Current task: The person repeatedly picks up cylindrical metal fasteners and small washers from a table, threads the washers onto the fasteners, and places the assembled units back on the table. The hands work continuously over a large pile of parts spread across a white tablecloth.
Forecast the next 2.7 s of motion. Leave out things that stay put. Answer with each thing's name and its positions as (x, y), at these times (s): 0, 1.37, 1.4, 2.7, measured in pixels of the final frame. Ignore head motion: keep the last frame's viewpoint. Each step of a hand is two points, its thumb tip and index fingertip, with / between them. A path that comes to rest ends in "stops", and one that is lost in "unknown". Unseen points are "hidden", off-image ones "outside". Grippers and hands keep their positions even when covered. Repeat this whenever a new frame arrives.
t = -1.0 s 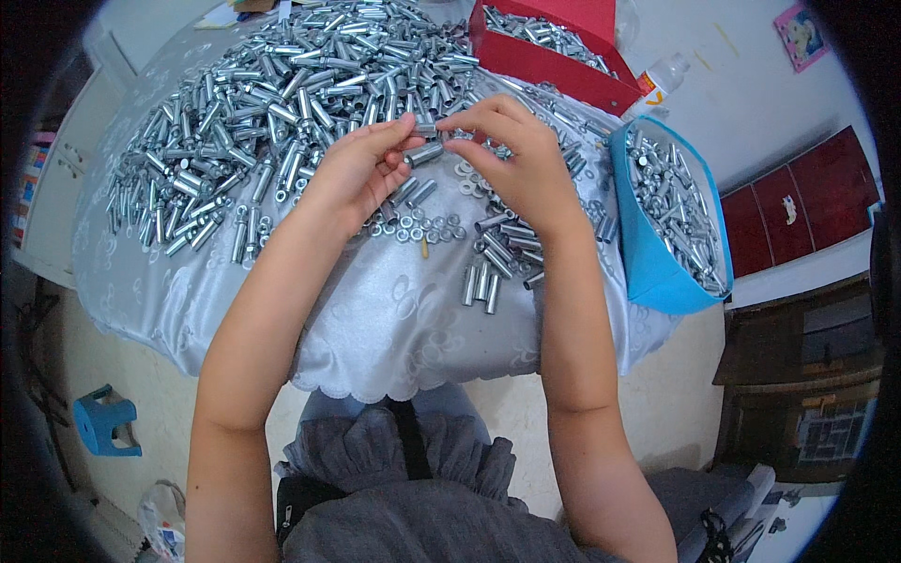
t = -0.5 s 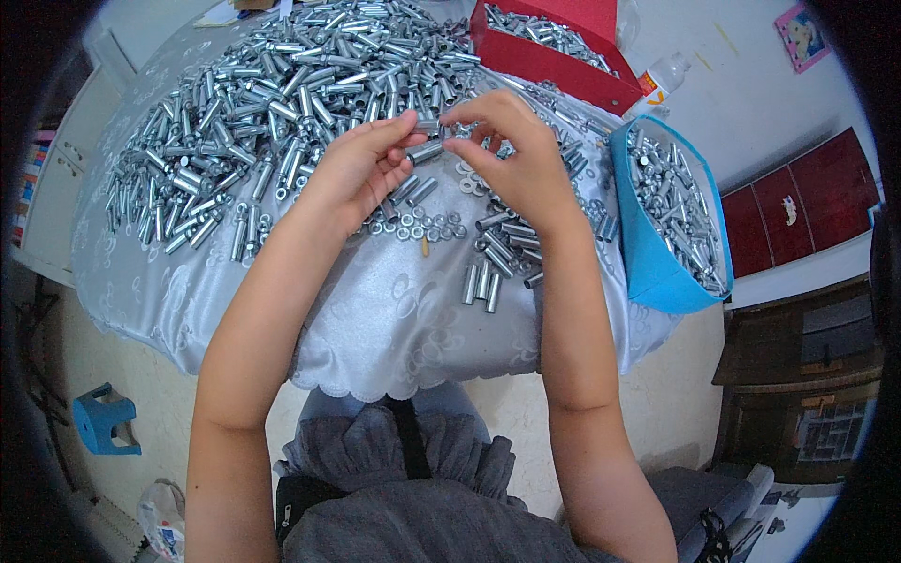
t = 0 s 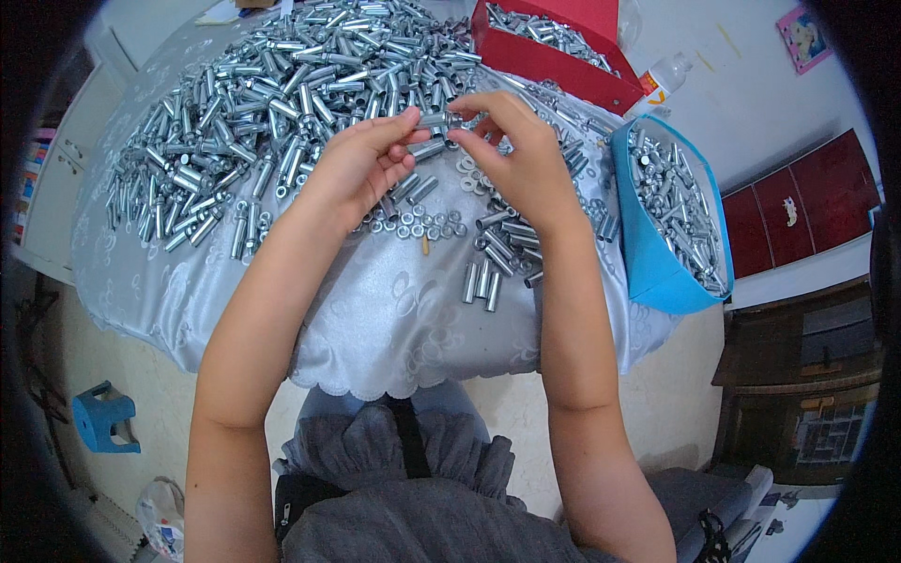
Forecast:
left hand: (408, 109)/(411, 123) (412, 110)/(415, 127) (412, 110)/(416, 127) (381, 86)/(384, 107)
right hand: (456, 139)/(460, 105) (453, 139)/(467, 118) (452, 139)/(467, 119) (562, 74)/(526, 108)

